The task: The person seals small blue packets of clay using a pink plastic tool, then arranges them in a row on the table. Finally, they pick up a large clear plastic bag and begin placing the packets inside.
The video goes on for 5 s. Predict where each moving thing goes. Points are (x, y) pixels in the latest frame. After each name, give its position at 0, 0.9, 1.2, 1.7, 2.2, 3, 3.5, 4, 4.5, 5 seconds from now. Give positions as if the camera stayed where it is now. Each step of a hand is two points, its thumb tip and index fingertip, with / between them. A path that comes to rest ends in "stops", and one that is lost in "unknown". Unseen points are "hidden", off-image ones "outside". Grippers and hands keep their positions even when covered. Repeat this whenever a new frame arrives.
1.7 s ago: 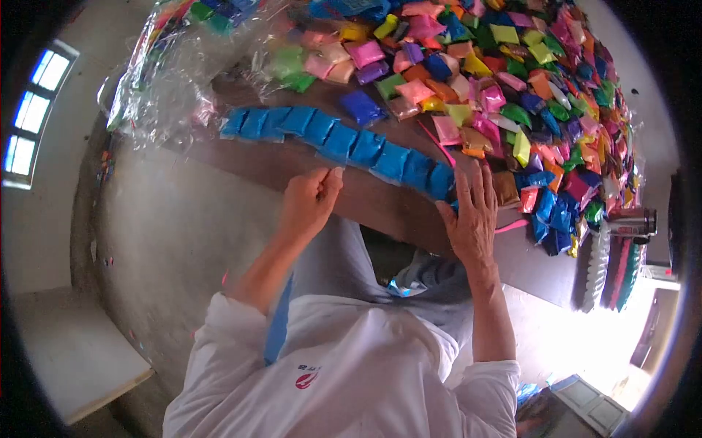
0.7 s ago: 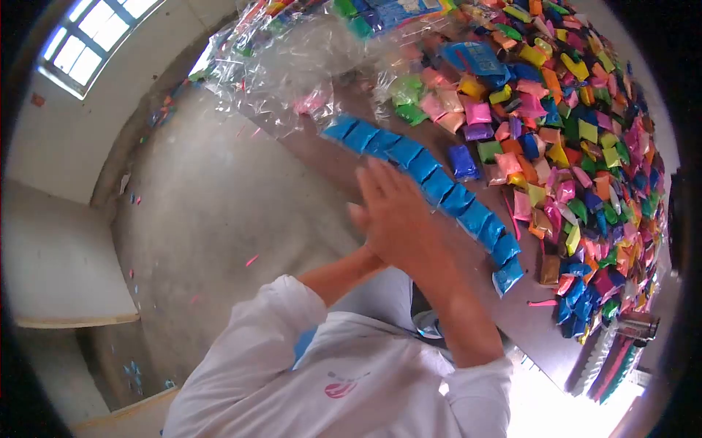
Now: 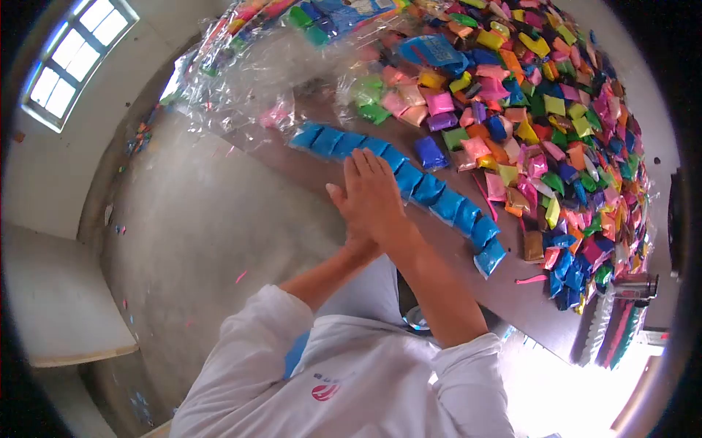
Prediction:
small blue clay packet: hidden hidden hidden hidden hidden hidden hidden (598, 113) (598, 110) (581, 207)
left hand: (407, 221)/(402, 194) (423, 204)/(407, 219) (423, 205)/(409, 217) (432, 211)/(425, 218) (428, 213)/(424, 218) (430, 216)/(424, 219) (430, 216)/(425, 217) (431, 216)/(425, 221) (429, 217)/(421, 221) (425, 210)/(417, 221)
right hand: (335, 187)/(352, 159) (433, 225)/(451, 203) (468, 239)/(486, 219) (475, 246)/(496, 223) (573, 174)/(576, 167) (558, 121)/(556, 117) (598, 109)/(601, 99) (633, 167)/(633, 162) (598, 111)/(601, 115) (590, 215)/(587, 205)

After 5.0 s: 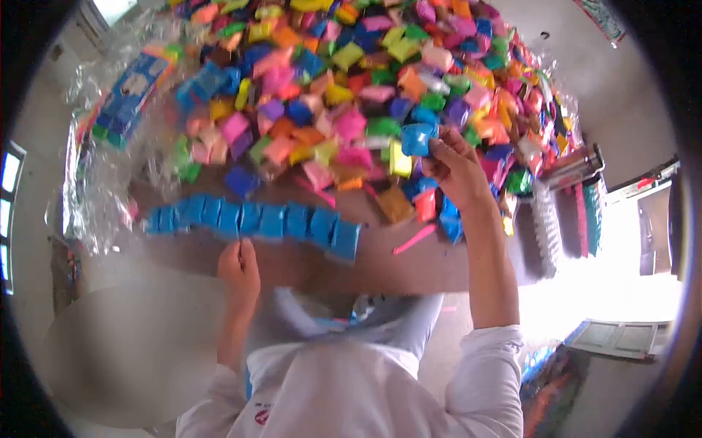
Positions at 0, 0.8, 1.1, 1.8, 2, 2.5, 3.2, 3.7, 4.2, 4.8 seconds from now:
small blue clay packet: (418, 139) (365, 279) (352, 295) (349, 302) (350, 300) (364, 294) hidden hidden hidden (340, 215)
left hand: (247, 242)/(250, 253) (354, 294)/(358, 306) (346, 291)/(348, 289) (342, 293)/(346, 290) (342, 287)/(348, 296) (353, 291)/(350, 300) (238, 249)/(245, 257) (220, 240)/(224, 249) (189, 237)/(192, 245) (194, 242)/(196, 249)
right hand: (435, 140)/(426, 132) (378, 289)/(382, 288) (357, 315)/(361, 308) (363, 299)/(356, 294) (365, 296)/(357, 295) (370, 293)/(370, 299) (326, 264)/(332, 229) (300, 241)/(292, 209) (288, 238)/(279, 207) (265, 285)/(257, 263)

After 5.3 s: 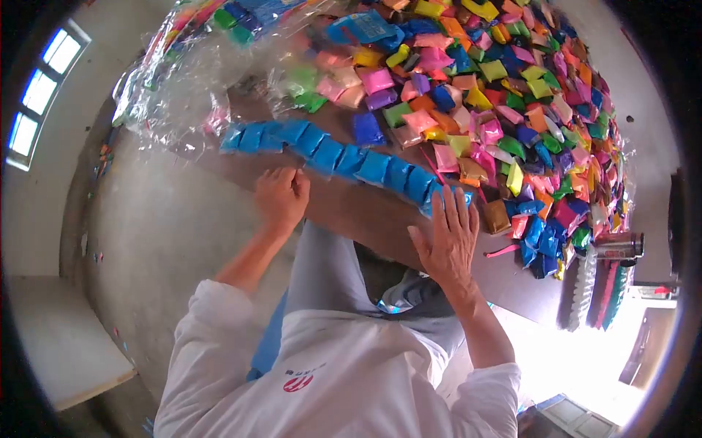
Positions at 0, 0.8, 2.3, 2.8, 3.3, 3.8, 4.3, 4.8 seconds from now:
right hand: (415, 227)/(439, 195) (348, 202)/(364, 163) (288, 154)/(293, 128) (380, 134)/(374, 114) (450, 224)/(456, 198) (401, 202)/(406, 173) (362, 187)/(363, 159) (320, 173)/(317, 144)

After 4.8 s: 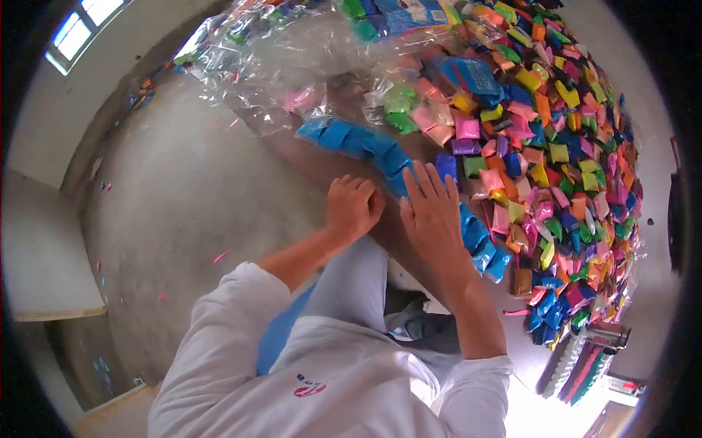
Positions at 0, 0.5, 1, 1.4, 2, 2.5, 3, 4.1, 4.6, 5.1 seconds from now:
large clear plastic bag: hidden hidden hidden hidden hidden (416, 74) (445, 88) (548, 176) (522, 225) (502, 265)
large clear plastic bag: hidden hidden hidden hidden hidden (418, 62) (447, 79) (557, 164) (541, 209) (531, 226)
blue printed label pack: (468, 76) (468, 76) (468, 76) (468, 76) (468, 76) (468, 76) (478, 69) (475, 53) (475, 86) (475, 86)
crumpled blue clay packet: hidden hidden hidden hidden hidden hidden hidden (514, 210) (480, 213) (480, 213)
left hand: (375, 192)/(370, 196) (373, 194)/(368, 196) (377, 198)/(371, 195) (376, 196)/(372, 195) (376, 195)/(374, 194) (376, 195)/(371, 196) (375, 195)/(372, 196) (412, 209)/(407, 230) (467, 234)/(465, 260) (465, 245)/(461, 261)
right hand: (407, 200)/(413, 173) (387, 175)/(389, 150) (371, 158)/(373, 139) (397, 122)/(416, 103) (430, 104)/(443, 89) (435, 91)/(440, 93) (481, 114)/(484, 109) (606, 205)/(607, 192) (579, 282)/(580, 268) (573, 286)/(558, 270)

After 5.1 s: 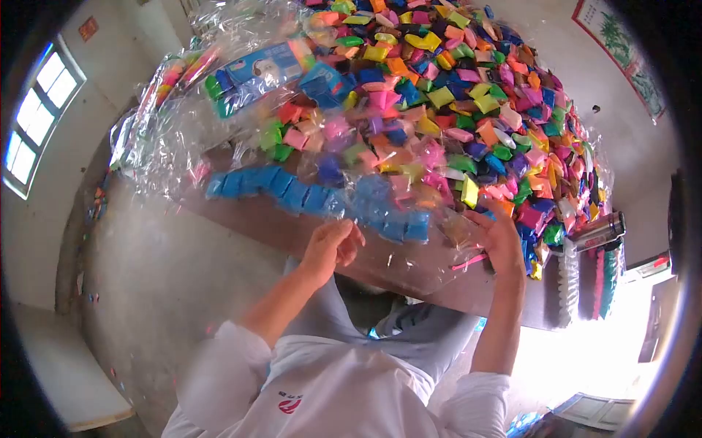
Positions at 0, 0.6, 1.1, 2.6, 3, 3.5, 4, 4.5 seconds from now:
large clear plastic bag: (400, 224) (363, 226) (332, 223) (331, 230) (328, 240) (331, 228) (323, 219) (321, 206)
large clear plastic bag: (422, 175) (401, 161) (426, 84) (393, 131) (372, 137) (374, 112) (398, 95) (395, 81)
left hand: (347, 223)/(355, 238) (327, 252)/(329, 271) (274, 269)/(275, 289) (269, 233)/(271, 251) (274, 236)/(275, 254) (266, 242)/(263, 262) (264, 243)/(262, 264) (262, 233)/(261, 258)
right hand: (501, 205)/(481, 200) (420, 137)/(426, 141) (438, 66)/(433, 66) (435, 133)/(436, 102) (383, 153)/(390, 111) (397, 110)/(396, 107) (410, 97)/(407, 102) (407, 76)/(405, 80)

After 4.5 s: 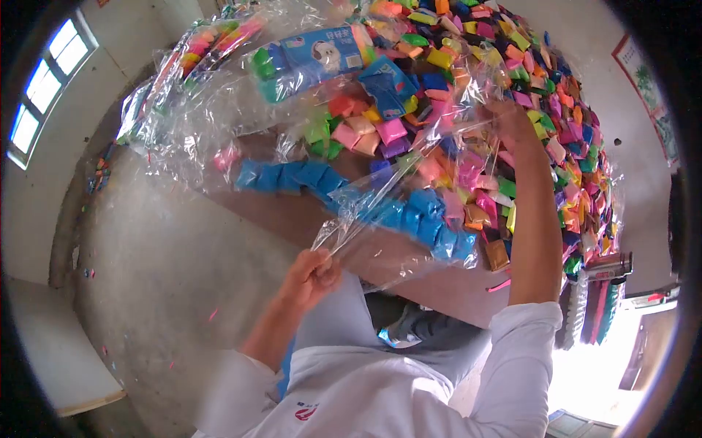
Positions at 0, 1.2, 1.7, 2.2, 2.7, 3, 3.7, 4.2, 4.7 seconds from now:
large clear plastic bag: (389, 224) (354, 214) (374, 233) (377, 231) (351, 229) (357, 219) (386, 244) (473, 283) (489, 350)
large clear plastic bag: (469, 99) (513, 78) (431, 34) (419, 29) outside outside hidden hidden hidden
left hand: (320, 249)/(314, 275) (287, 239)/(282, 264) (293, 261)/(287, 287) (298, 261)/(292, 285) (277, 261)/(273, 281) (287, 249)/(282, 269) (316, 247)/(309, 271) (408, 299)/(391, 317) (447, 334)/(442, 332)
right hand: (484, 97)/(479, 100) (532, 86)/(533, 94) (456, 16)/(491, 24) (451, 37)/(475, 38) outside outside (533, 68)/(518, 70) (544, 295)/(499, 279) (538, 347)/(529, 338)

